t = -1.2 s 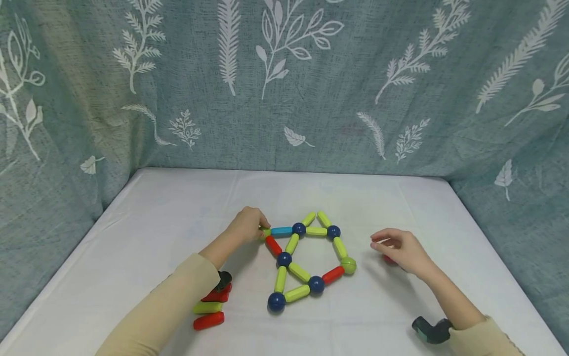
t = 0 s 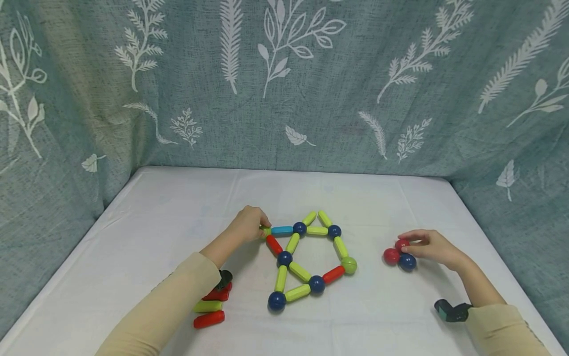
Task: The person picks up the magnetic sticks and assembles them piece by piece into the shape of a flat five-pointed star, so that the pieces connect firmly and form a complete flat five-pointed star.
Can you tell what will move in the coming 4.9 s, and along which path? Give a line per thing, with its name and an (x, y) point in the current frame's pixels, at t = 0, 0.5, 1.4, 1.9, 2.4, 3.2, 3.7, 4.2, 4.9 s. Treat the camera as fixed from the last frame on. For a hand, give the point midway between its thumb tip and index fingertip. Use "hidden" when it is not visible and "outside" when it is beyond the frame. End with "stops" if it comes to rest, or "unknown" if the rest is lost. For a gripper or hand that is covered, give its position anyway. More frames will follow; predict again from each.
red magnetic ball: (403, 245) (395, 236) (351, 214) (332, 205) (323, 201) (316, 205) stops
right hand: (385, 240) (378, 231) (337, 211) (318, 202) (310, 199) (302, 208) (301, 214) (306, 207) (333, 242)

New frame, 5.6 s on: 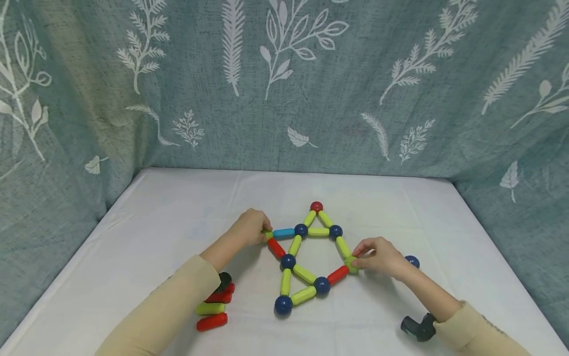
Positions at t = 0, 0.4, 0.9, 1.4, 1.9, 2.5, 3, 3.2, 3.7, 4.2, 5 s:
red magnetic ball: (317, 207) (296, 209) (276, 219) (268, 229) stops
red magnetic stick: (229, 289) (229, 289) (229, 289) (229, 289) (229, 289) (229, 289) (225, 287) (225, 285) (253, 252) (294, 214) (313, 210)
left hand: (259, 234) (255, 254) (262, 280) (270, 293) (253, 285) (215, 278) (213, 285) (214, 282) (240, 249) (280, 214) (300, 213)
right hand: (339, 257) (339, 243) (332, 228) (326, 224) stops

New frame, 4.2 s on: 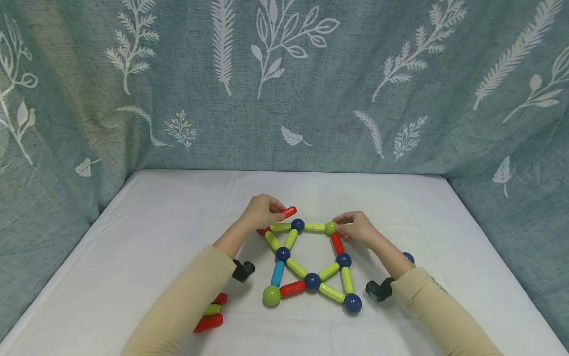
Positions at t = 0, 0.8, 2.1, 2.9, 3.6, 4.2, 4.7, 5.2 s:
red magnetic ball: (262, 230) (262, 230) (262, 229) (262, 231) (255, 240) (247, 260) (260, 285) (265, 291)
red magnetic stick: (287, 213) (307, 209) (307, 214) (307, 214) (296, 215) (275, 220) (266, 234) (266, 238)
left hand: (274, 213) (294, 212) (259, 224) (259, 224) (251, 232) (243, 259) (252, 283) (225, 286)
right hand: (322, 223) (322, 223) (322, 223) (331, 277) (338, 288) (345, 258) (345, 235) (343, 230)

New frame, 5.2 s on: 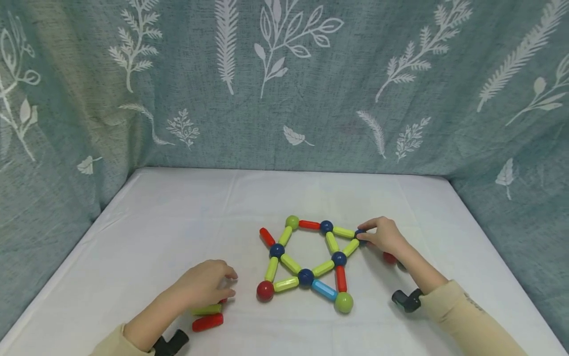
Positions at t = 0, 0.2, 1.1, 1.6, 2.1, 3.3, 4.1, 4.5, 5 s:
magnetic stick and ball star assembly: (308, 250) (308, 249) (308, 250) (308, 250) (308, 250) (308, 250) (306, 252) (314, 255) (320, 253)
red magnetic ball: (265, 291) (265, 291) (265, 291) (265, 291) (265, 291) (267, 291) (249, 270) (257, 248) (269, 232)
red magnetic stick: (268, 237) (268, 237) (268, 237) (268, 237) (268, 237) (268, 237) (274, 227) (294, 219) (311, 216)
red magnetic stick: (222, 301) (222, 301) (229, 259) (262, 224) (275, 223) (274, 224) (287, 217) (309, 215) (327, 216)
left hand: (227, 286) (206, 288) (212, 258) (246, 224) (259, 222) (262, 285) (244, 268) (250, 246) (260, 230)
right hand: (345, 231) (345, 229) (344, 228) (344, 228) (344, 227) (342, 229) (346, 258) (350, 286) (354, 290)

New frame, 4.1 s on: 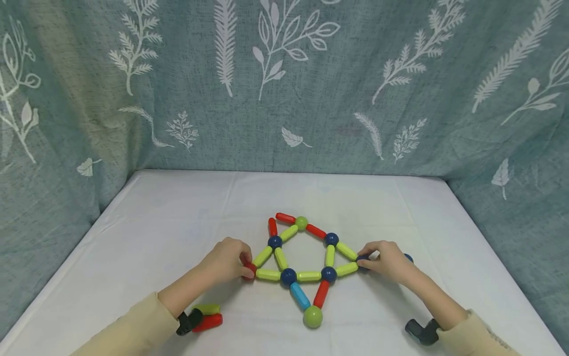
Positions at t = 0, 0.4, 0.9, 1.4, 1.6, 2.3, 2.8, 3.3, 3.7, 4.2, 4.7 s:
magnetic stick and ball star assembly: (305, 252) (312, 255) (319, 254) stops
red magnetic ball: (248, 271) (256, 248) (268, 233) stops
red magnetic ball: (387, 257) (387, 257) (387, 257) (387, 257) (389, 256) (366, 229) (326, 200) (317, 204) stops
red magnetic stick: (273, 227) (293, 220) (309, 216) stops
red magnetic stick: (285, 218) (308, 216) (325, 216) stops
left hand: (243, 269) (249, 247) (259, 231) stops
right hand: (344, 258) (349, 285) (352, 290) (368, 246) (367, 249) (348, 227) (311, 200) (304, 203) (318, 208) (334, 254) (341, 297)

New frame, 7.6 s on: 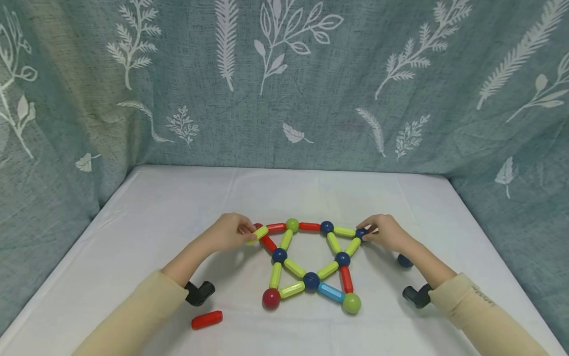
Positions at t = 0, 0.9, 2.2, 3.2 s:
red magnetic ball: (271, 299) (271, 299) (271, 299) (325, 318)
red magnetic ball: (258, 227) hidden (257, 228) (250, 286)
red magnetic stick: (269, 244) (269, 244) (269, 244) (273, 285)
red magnetic stick: (276, 227) (276, 227) (276, 227) (262, 268)
lime green magnetic stick: (258, 234) (303, 211) (303, 213) (268, 233)
left hand: (246, 235) (290, 211) (253, 226) (240, 282)
right hand: (347, 232) (347, 232) (333, 285) (348, 253)

